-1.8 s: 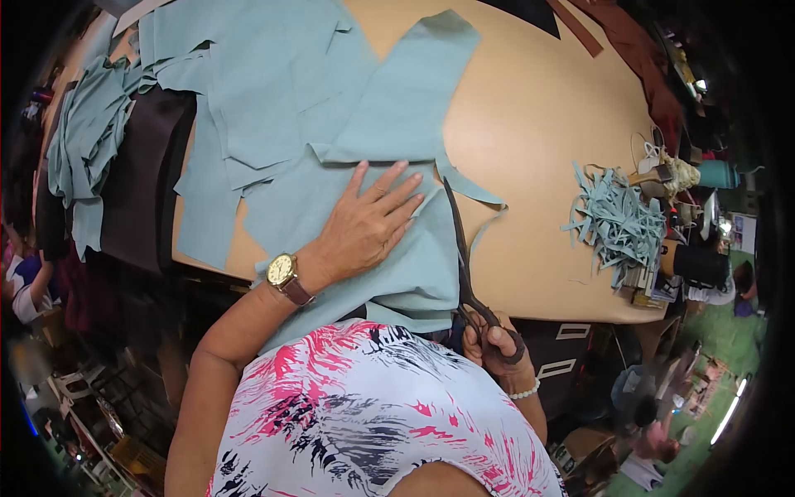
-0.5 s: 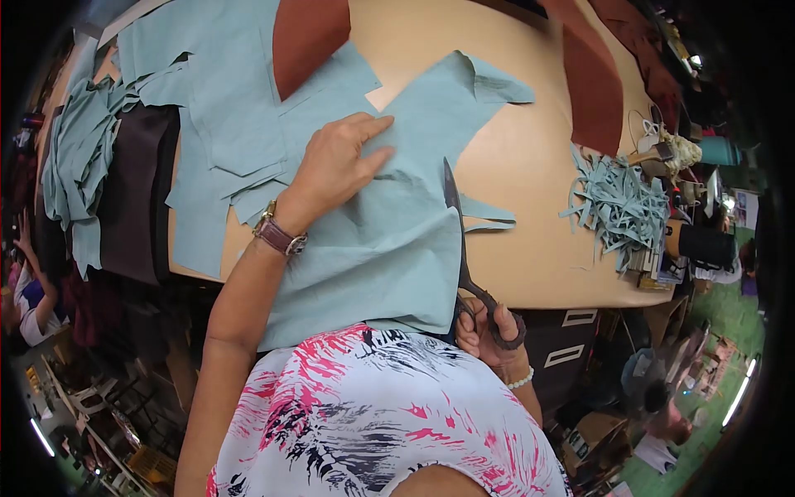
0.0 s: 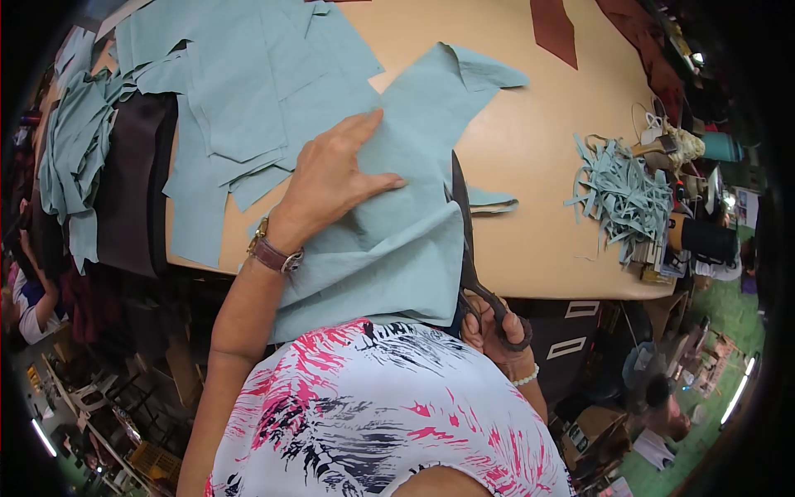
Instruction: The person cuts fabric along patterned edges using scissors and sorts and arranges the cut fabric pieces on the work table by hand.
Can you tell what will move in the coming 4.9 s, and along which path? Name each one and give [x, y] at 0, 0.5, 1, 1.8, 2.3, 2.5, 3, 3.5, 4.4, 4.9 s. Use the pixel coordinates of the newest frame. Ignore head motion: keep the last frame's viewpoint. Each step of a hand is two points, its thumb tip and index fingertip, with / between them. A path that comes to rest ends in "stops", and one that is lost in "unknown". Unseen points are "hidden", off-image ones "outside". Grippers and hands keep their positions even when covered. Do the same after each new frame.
large black scissors: [468, 258] [462, 267] [461, 261] [459, 260] [458, 262] [457, 262] [456, 278] [458, 296] [456, 304] [446, 204]
light teal fabric panel: [400, 209] [397, 215] [398, 219] [401, 220] [401, 217] [401, 216] [400, 217] [400, 221] [393, 220] [353, 172]
left hand: [395, 180]/[376, 113] [394, 196]/[368, 118] [394, 197]/[372, 117] [392, 193]/[376, 113] [387, 185]/[367, 110] [385, 185]/[365, 111] [384, 173]/[364, 106] [382, 171]/[365, 108] [383, 170]/[352, 98] [346, 55]/[364, 22]
right hand: [514, 317]/[472, 326] [499, 327]/[464, 333] [499, 322]/[463, 325] [495, 325]/[465, 329] [484, 327]/[463, 329] [480, 327]/[462, 328] [456, 324]/[458, 332] [446, 327]/[453, 335] [439, 323]/[450, 332] [443, 290]/[460, 303]

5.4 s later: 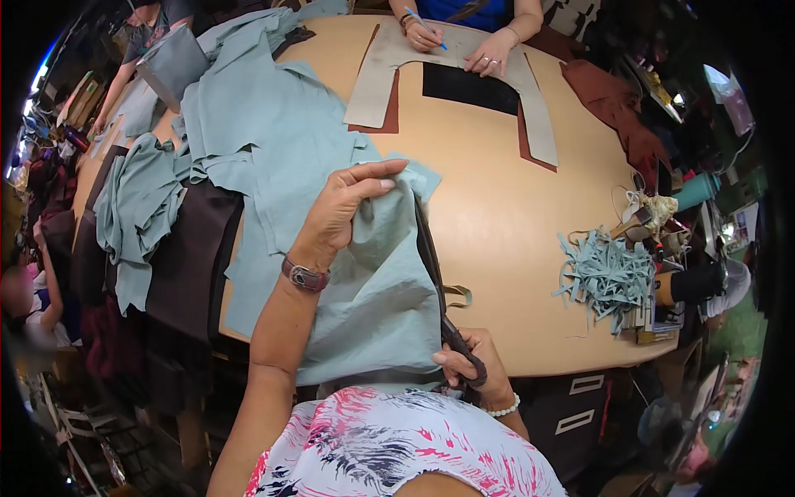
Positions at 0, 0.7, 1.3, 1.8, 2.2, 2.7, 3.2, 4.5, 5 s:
large black scissors: [440, 292] [437, 301] [434, 295] [433, 297] [433, 299] [435, 303] [436, 305] [430, 293] [424, 274]
light teal fabric panel: [379, 280] [383, 275] [385, 287] [388, 290] [393, 293] [393, 296] [395, 300] [382, 276] [386, 286]
left hand: [392, 190]/[400, 159] [406, 212]/[390, 151] [411, 238]/[399, 162] [409, 243]/[397, 170] [416, 250]/[400, 172] [418, 247]/[395, 171] [424, 250]/[398, 176] [392, 217]/[366, 150] [396, 233]/[361, 162]
right hand: [433, 357]/[445, 364] [445, 370]/[444, 373] [442, 372]/[436, 365] [442, 375]/[433, 363] [432, 374]/[431, 372] [420, 372]/[430, 371] [417, 371]/[429, 370] [427, 369]/[428, 367] [423, 348]/[420, 346]

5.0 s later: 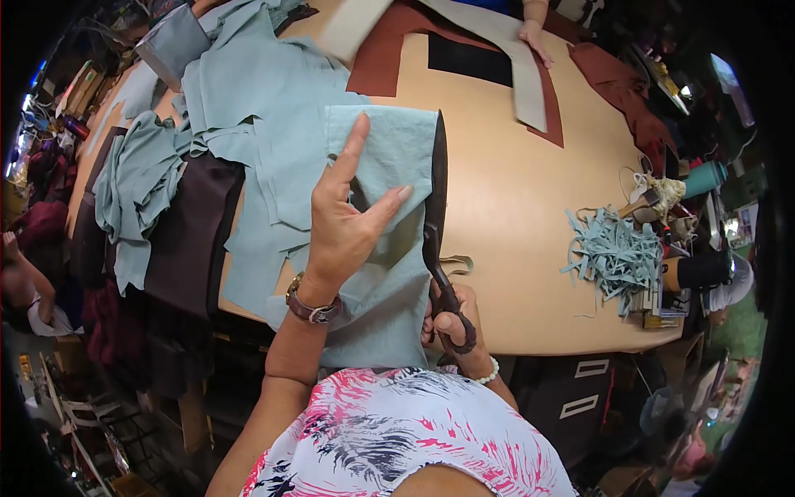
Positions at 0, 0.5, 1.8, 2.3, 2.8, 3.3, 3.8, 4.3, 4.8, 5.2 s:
large black scissors: [432, 239] [434, 237] [425, 245] [426, 263] [425, 234] [429, 240] [431, 241] [429, 238] [443, 218] [445, 221]
light teal fabric panel: [393, 248] [395, 249] [374, 224] [374, 251] [373, 240] [381, 245] [384, 242] [384, 240] [394, 243] [395, 248]
left hand: [403, 193]/[367, 119] [407, 196]/[373, 123] [351, 129]/[341, 78] [380, 159]/[368, 121] [379, 171]/[355, 100] [393, 185]/[371, 110] [394, 184]/[372, 111] [395, 179]/[372, 108] [399, 204]/[380, 120] [402, 213]/[380, 127]
right hand: [431, 317]/[427, 316] [426, 310]/[428, 314] [414, 317]/[429, 316] [418, 320]/[427, 325] [435, 316]/[425, 307] [434, 312]/[426, 304] [422, 308]/[427, 304] [412, 302]/[425, 304] [435, 296]/[428, 285] [434, 291]/[429, 288]

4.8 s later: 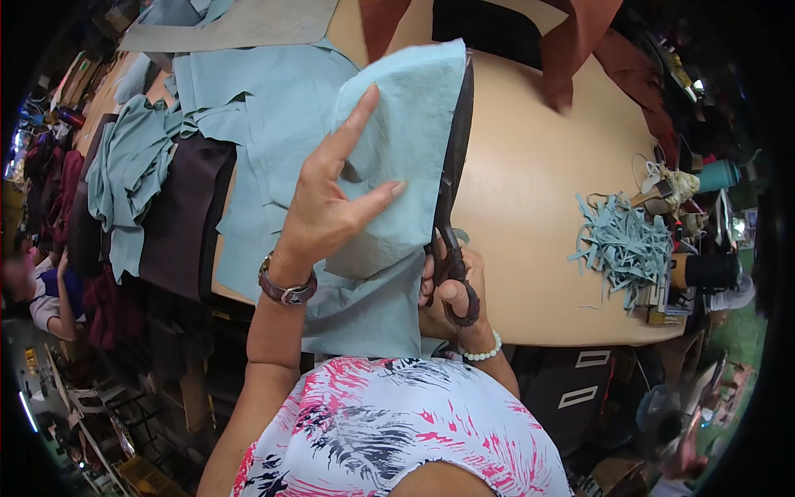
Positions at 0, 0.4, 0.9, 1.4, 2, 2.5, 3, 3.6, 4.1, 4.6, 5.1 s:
large black scissors: [445, 201] [448, 206] [441, 214] [439, 201] [460, 188] [461, 208] [452, 216] [466, 215] [507, 196] [522, 152] [522, 152]
light teal fabric panel: [388, 230] [389, 236] [389, 236] [373, 203] [390, 206] [391, 217] [392, 228] [405, 228] [390, 232] [355, 237] [367, 241]
long teal fabric strip: [461, 235] [461, 235] [461, 235] [461, 235] [461, 235] [461, 235] [461, 235] [461, 235] [461, 235] [461, 235] [577, 256]
left hand: [395, 185]/[372, 91] [398, 196]/[373, 99] [391, 197]/[368, 103] [376, 98]/[368, 27] [400, 160]/[397, 70] unknown
right hand: [433, 288]/[426, 272] [432, 283]/[427, 277] [415, 278]/[427, 281] [413, 273]/[430, 276] [436, 274]/[434, 267] [434, 275]/[431, 264] [416, 277]/[427, 270] [417, 271]/[433, 269] [482, 241]/[502, 249] [432, 214]/[442, 180] [661, 217]/[658, 208]

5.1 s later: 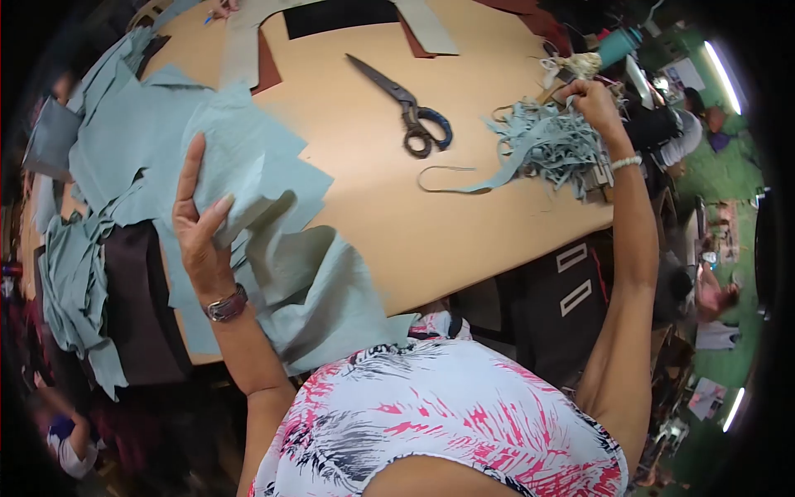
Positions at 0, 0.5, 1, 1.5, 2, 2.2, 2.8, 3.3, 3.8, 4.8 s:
large black scissors: [405, 99] [405, 99] [405, 99] [405, 99] [405, 99] [405, 99] [392, 101] [393, 137] [407, 206] [391, 196]
light teal fabric panel: [292, 248] [304, 239] [330, 133] [117, 77] [211, 234] [205, 214] [214, 221] stops
left hand: [227, 201]/[199, 144] [285, 186]/[281, 132] [308, 203]/[313, 173] unknown
right hand: [572, 101]/[565, 94] [410, 69]/[412, 60] unknown

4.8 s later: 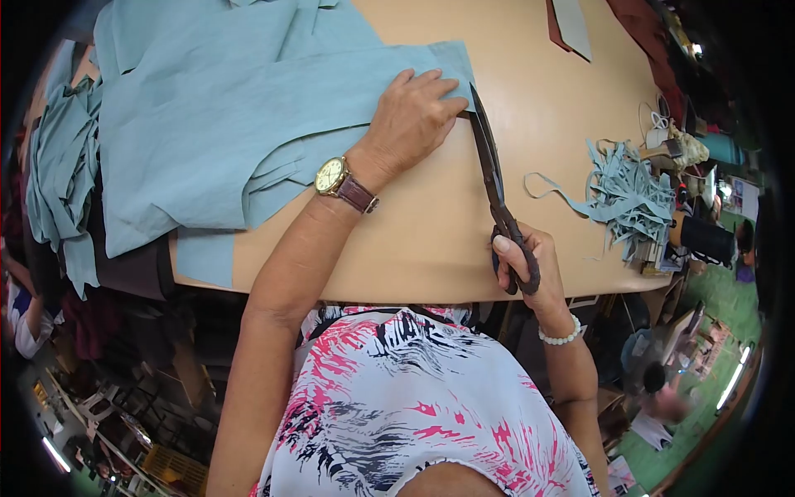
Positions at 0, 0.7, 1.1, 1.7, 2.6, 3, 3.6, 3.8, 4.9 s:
large black scissors: [494, 196] [497, 201] [488, 171] [491, 173] [508, 163] [511, 151] [552, 93] [549, 63] [535, 67]
light teal fabric panel: [255, 124] [260, 123] [255, 123] [260, 124] [268, 123] [266, 120] [231, 109] [225, 113] [239, 167]
left hand: [450, 112]/[461, 102] [453, 114]/[462, 104] [456, 116]/[465, 106] [456, 117]/[466, 107] [462, 118]/[469, 108] [462, 120]/[471, 111] [433, 76]/[429, 59] [405, 60]/[402, 53] [289, 158]/[254, 127]
right hand: [491, 238]/[496, 251] [501, 239]/[501, 260] [495, 209]/[494, 230] [487, 210]/[492, 231] [494, 203]/[505, 229] [488, 189]/[498, 215] [528, 132]/[551, 137] [518, 104]/[532, 95] [479, 191]/[477, 158]

